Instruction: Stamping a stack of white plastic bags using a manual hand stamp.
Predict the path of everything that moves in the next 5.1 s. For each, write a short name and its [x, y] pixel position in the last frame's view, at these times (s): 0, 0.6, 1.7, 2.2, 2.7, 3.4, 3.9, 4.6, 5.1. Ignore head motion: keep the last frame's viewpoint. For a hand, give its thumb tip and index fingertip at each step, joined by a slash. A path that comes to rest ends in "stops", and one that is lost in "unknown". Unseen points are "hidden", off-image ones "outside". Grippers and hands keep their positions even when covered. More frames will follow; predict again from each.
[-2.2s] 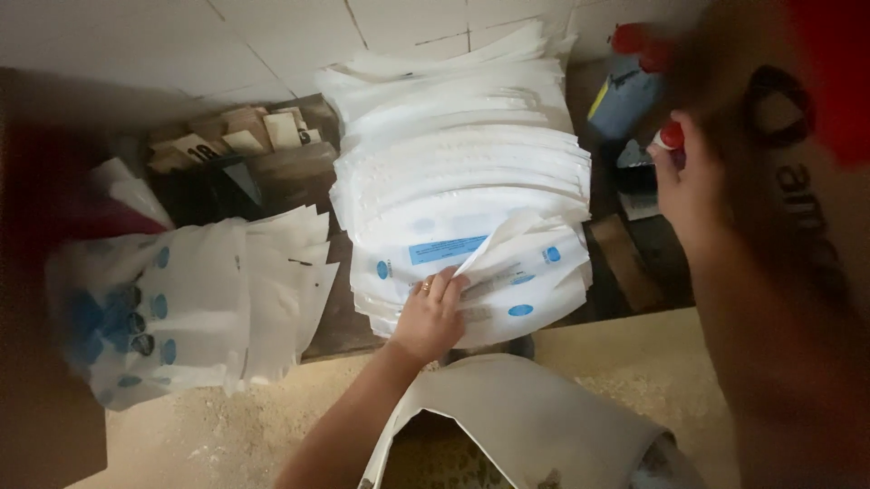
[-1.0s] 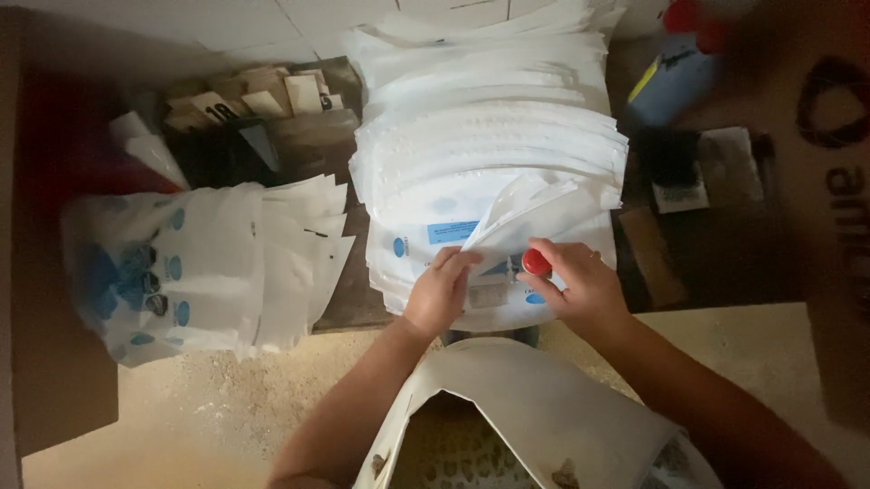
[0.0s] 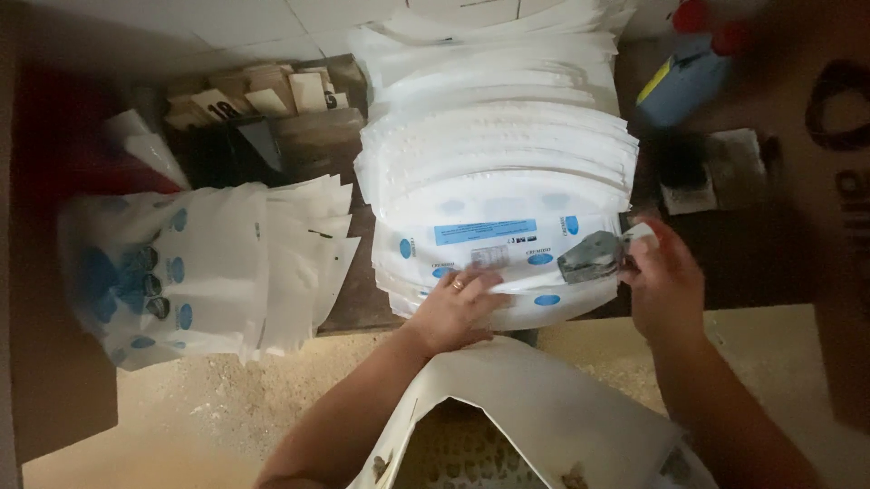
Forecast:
hand stamp with red knob: [614, 250] [646, 258] [639, 241] [542, 250] [640, 231] [608, 274] [626, 243] [566, 217] [736, 144]
left hand: [493, 326]/[507, 295] [469, 266]/[468, 253] [479, 271]/[486, 266] [494, 281]/[494, 270] [492, 303]/[493, 281] [508, 314]/[497, 280] [488, 279]/[489, 262] [467, 253]/[479, 241] [464, 267]/[477, 245]
right hand: [634, 242]/[641, 222] [662, 260]/[667, 235] [640, 249]/[658, 217] [535, 261]/[546, 232] [653, 229]/[673, 201] [630, 263]/[622, 248] [659, 225]/[637, 210] [562, 229]/[580, 194] [742, 148]/[768, 109]

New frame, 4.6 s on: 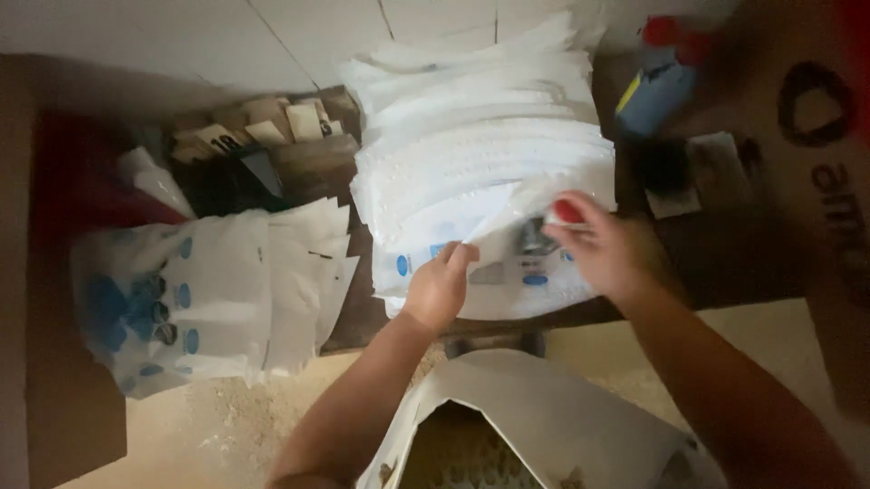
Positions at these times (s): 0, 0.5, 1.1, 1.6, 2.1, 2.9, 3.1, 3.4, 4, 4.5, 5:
hand stamp with red knob: [552, 223] [709, 147] [688, 133] [598, 241] [640, 245] [618, 254] [621, 258] [620, 259] [619, 260] [615, 277] [624, 272]
left hand: [460, 263]/[471, 250] [459, 276]/[469, 255] [459, 275]/[478, 276] [478, 283]/[489, 278] [492, 286]/[490, 289] [502, 287]/[486, 283] [502, 289]/[483, 285] [503, 290]/[482, 286] [513, 297]/[494, 288] [509, 305]/[500, 283] [488, 276]/[486, 264]
right hand: [549, 234]/[564, 200] [714, 150]/[735, 113] [688, 139]/[701, 109] [629, 229]/[626, 210] [679, 235]/[675, 216] [597, 264]/[632, 227] [606, 253]/[623, 233] [622, 238]/[619, 230] [644, 232]/[620, 232] [646, 245]/[623, 246] [621, 277]/[628, 247]

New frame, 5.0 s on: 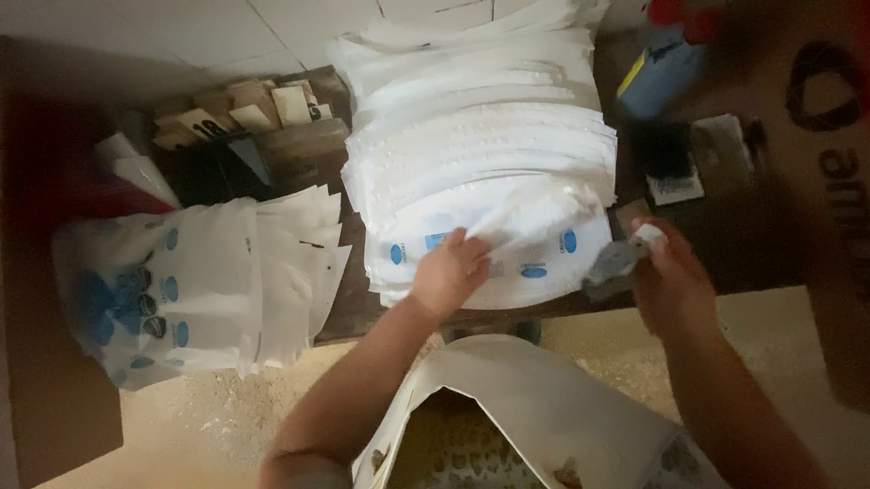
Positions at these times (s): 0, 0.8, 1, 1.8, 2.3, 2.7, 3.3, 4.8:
hand stamp with red knob: [625, 261] [573, 218] [555, 224] [604, 216] [534, 249] [589, 208] [537, 229] [541, 232]
left hand: [486, 266]/[484, 254] [479, 229]/[478, 224] [469, 201]/[467, 199] [483, 265]/[475, 259] [476, 243]/[472, 240] [483, 273]/[480, 269] [502, 317]/[506, 281] [509, 321]/[512, 281]
right hand: [622, 266]/[630, 235] [580, 225]/[595, 198] [578, 202]/[573, 183] [632, 212]/[634, 187] [530, 259]/[540, 234] [599, 215]/[617, 184] [534, 239]/[543, 211] [541, 244]/[549, 213]

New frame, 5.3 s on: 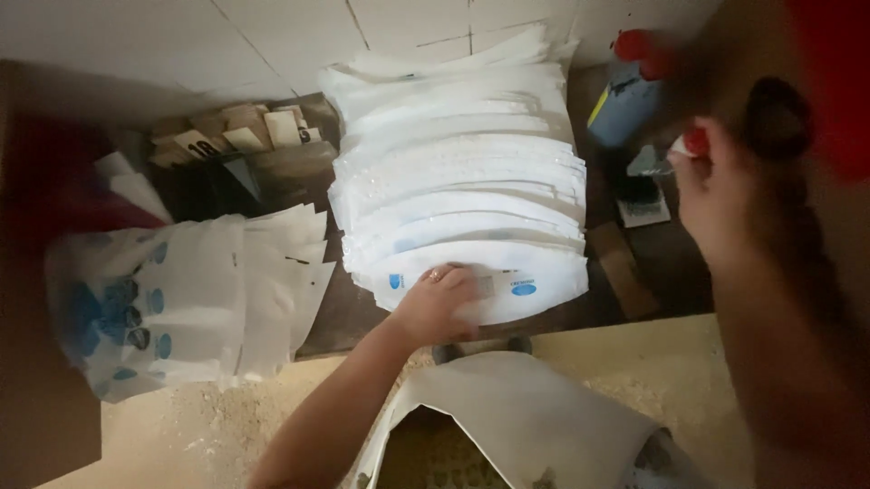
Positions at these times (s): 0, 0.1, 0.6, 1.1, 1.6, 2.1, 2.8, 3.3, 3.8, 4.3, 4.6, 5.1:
hand stamp with red knob: [676, 152] [665, 151] [651, 151] [526, 259] [544, 228] [571, 250] [503, 252] [583, 219] [494, 273] [600, 229] [524, 258] [492, 246]
left hand: [469, 319]/[478, 293] [470, 337]/[487, 291] [453, 295]/[466, 290] [438, 233]/[436, 228] [469, 318]/[471, 289] [454, 270]/[440, 269] [470, 255]/[466, 243] [454, 276]/[451, 280] [447, 261]/[444, 247] [450, 281]/[449, 283] [443, 233]/[438, 231] [457, 280]/[448, 242]
right hand: [675, 155]/[695, 123] [663, 159]/[680, 126] [653, 158]/[666, 126] [524, 268]/[526, 239] [543, 243]/[558, 208] [581, 261]/[600, 230] [500, 263]/[504, 234] [594, 217]/[610, 189] [491, 282]/[494, 256] [618, 224]/[628, 200] [519, 268]/[531, 238] [494, 260]/[497, 230]

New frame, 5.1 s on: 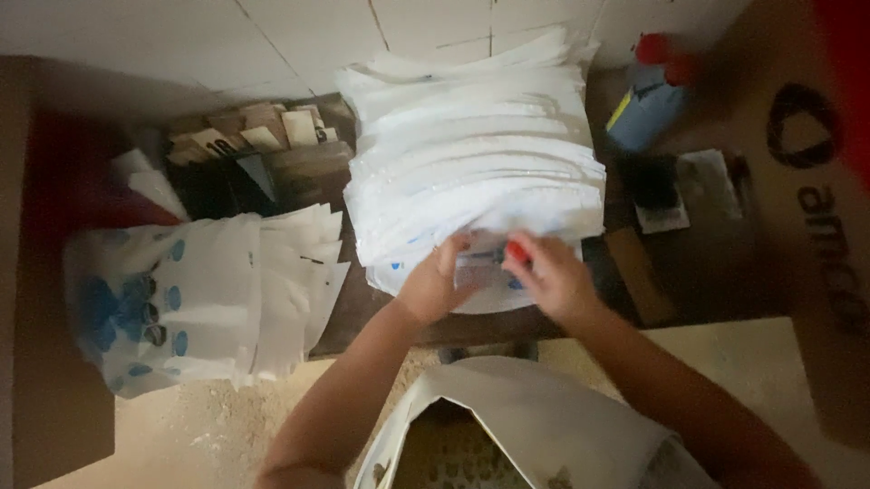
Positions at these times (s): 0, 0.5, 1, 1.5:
hand stamp with red knob: [515, 253] [714, 145] [682, 156] [536, 254]
left hand: [477, 286]/[470, 247] [466, 293]/[468, 289] [456, 241]/[453, 239] [452, 264]/[453, 219]
right hand: [516, 267]/[521, 237] [717, 152]/[746, 114] [681, 164]/[696, 130] [540, 265]/[542, 232]

